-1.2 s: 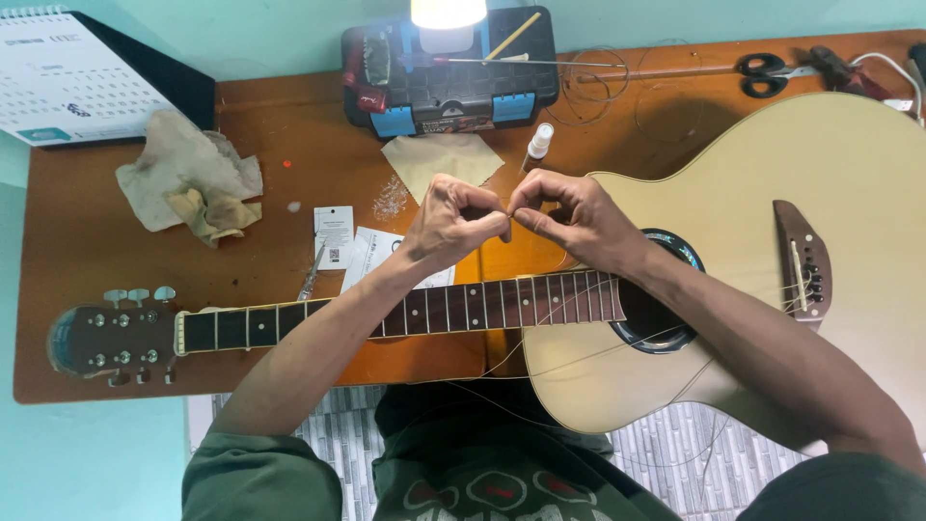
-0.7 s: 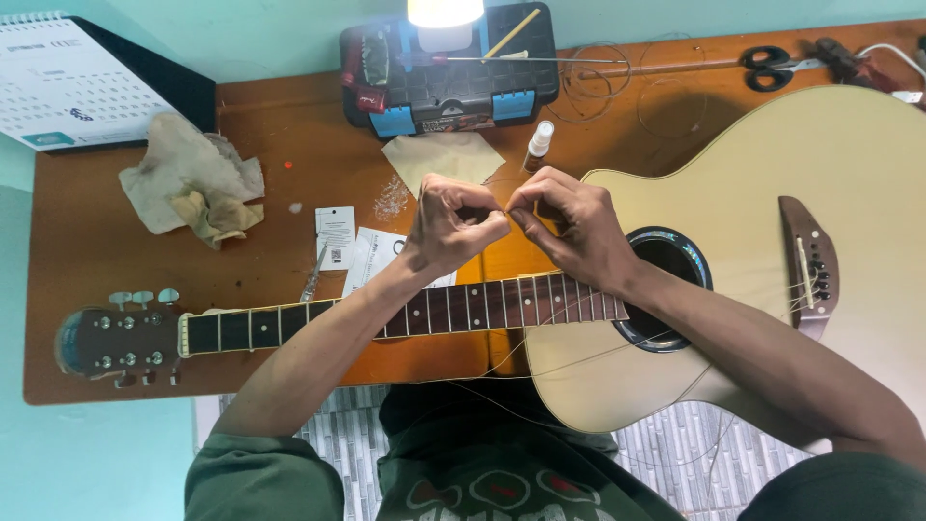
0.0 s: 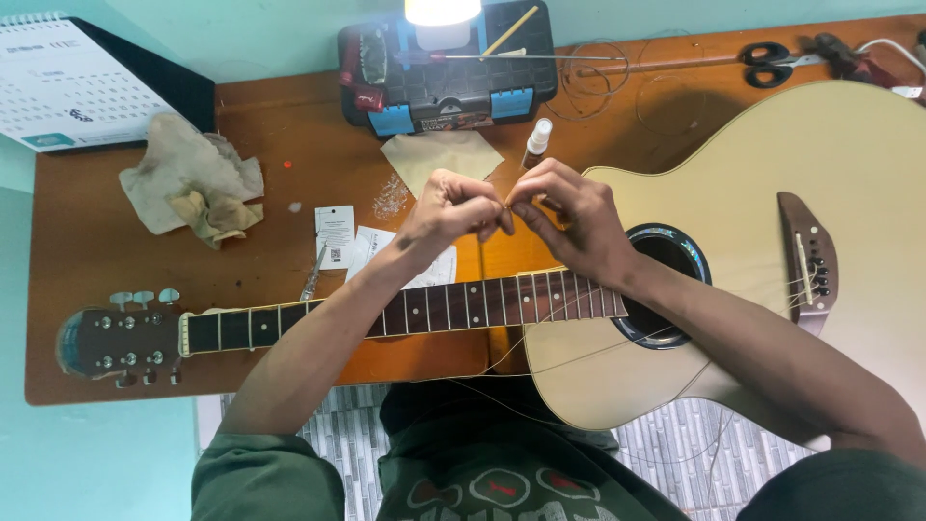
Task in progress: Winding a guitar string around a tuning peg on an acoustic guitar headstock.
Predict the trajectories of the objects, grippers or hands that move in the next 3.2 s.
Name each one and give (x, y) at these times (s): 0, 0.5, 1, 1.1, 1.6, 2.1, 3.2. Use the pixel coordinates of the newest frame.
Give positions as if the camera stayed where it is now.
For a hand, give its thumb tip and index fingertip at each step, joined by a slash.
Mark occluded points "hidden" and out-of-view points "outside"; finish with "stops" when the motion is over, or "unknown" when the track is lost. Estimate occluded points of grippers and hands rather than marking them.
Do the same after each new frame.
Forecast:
thin bronze guitar string: (505, 205) (504, 215) (506, 215) (504, 205) (509, 209) (510, 201) (517, 174)
left hand: (497, 211)/(514, 229) (498, 218)/(511, 235) (502, 219)/(501, 242) (496, 212)/(506, 234) (502, 214)/(491, 230) (498, 203)/(495, 220) (493, 177)/(507, 168)
right hand: (516, 200)/(506, 201) (512, 208)/(503, 210) (522, 213)/(511, 214) (517, 204)/(509, 202) (513, 210)/(510, 209) (514, 193)/(511, 205) (537, 170)/(529, 167)

